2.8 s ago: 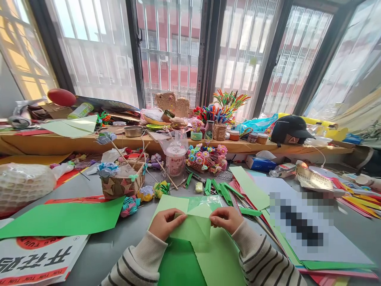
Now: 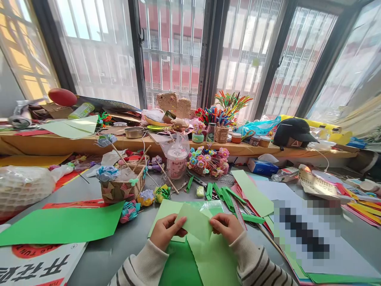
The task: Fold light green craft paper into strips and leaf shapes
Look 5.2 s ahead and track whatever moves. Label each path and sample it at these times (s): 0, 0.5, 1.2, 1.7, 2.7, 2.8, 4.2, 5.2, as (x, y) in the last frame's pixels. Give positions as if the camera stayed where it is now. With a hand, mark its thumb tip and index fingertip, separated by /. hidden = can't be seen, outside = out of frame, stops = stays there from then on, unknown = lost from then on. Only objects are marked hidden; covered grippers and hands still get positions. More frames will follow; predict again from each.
light green craft paper piece: (195, 222) (191, 227) (191, 221) (192, 240) (204, 257) (204, 259) (206, 237) (205, 235)
left hand: (188, 219)/(186, 225) (192, 236)/(195, 209) (196, 228)/(197, 217) (189, 223)/(191, 219) (197, 228)/(194, 231) (197, 228)/(195, 231) (197, 238)/(204, 232) (198, 234)/(204, 228)
right hand: (210, 220)/(211, 227) (205, 227)/(206, 236) (195, 241)/(193, 218) (203, 226)/(199, 225) (203, 222)/(201, 225) (202, 223)/(201, 225) (212, 228)/(206, 226) (210, 227)/(204, 225)

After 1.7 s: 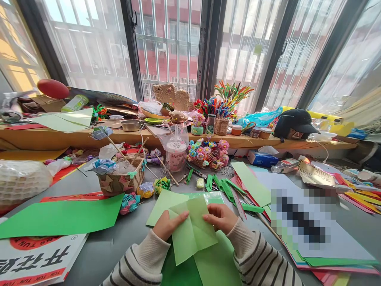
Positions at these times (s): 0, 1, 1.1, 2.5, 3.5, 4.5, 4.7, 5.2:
light green craft paper piece: (192, 230) (204, 245) (204, 246) (206, 226) (205, 224) (203, 243) (204, 241) (202, 246)
left hand: (189, 213)/(191, 210) (197, 218)/(194, 221) (197, 218)/(195, 221) (197, 227)/(204, 221) (198, 224)/(203, 218) (199, 218)/(201, 217) stops
right hand: (202, 216)/(199, 215) (203, 212)/(201, 215) (202, 213)/(201, 215) (212, 218)/(206, 216) (210, 217)/(204, 215) (207, 215)/(203, 216) stops

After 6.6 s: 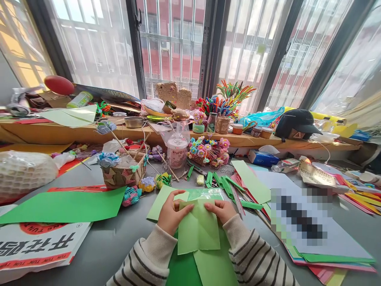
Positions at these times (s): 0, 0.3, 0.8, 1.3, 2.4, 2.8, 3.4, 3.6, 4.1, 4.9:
light green craft paper piece: (198, 226) (199, 227) (199, 227) (199, 229) (200, 231) (200, 228) (201, 228) (200, 228) (199, 226) (198, 218)

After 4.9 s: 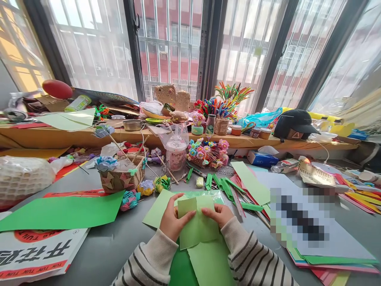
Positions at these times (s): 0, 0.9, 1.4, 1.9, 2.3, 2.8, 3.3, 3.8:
light green craft paper piece: (198, 222) (198, 216) stops

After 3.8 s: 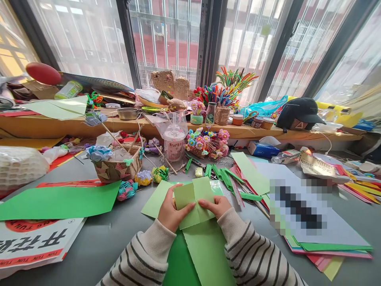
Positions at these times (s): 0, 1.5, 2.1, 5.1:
light green craft paper piece: (196, 203) (198, 203) (204, 198) (203, 186)
light green paper half strip: hidden hidden (186, 199) (184, 190)

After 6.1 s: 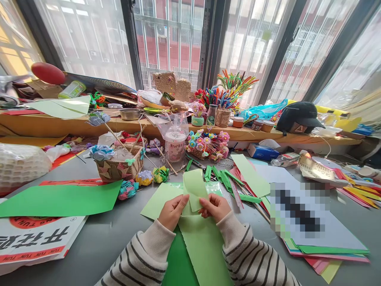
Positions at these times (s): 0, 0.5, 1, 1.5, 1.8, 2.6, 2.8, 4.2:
light green craft paper piece: (196, 191) (195, 194) (195, 192) (198, 204) (199, 203) (198, 204) (196, 202) (200, 189)
light green paper half strip: (187, 195) (185, 192) (183, 188) hidden hidden hidden hidden hidden
left hand: (191, 197)/(192, 206) (192, 198)/(197, 199) (190, 196)/(192, 205) (198, 207)/(200, 216) (197, 206)/(200, 207) (193, 211)/(190, 209) (187, 202)/(184, 207) (180, 190)/(176, 191)
right hand: (199, 200)/(204, 206) (202, 197)/(205, 203) (202, 197)/(206, 204) (204, 194)/(207, 197) (207, 190)/(211, 192) (210, 194)/(214, 197) (209, 196)/(214, 201) (211, 188)/(214, 196)

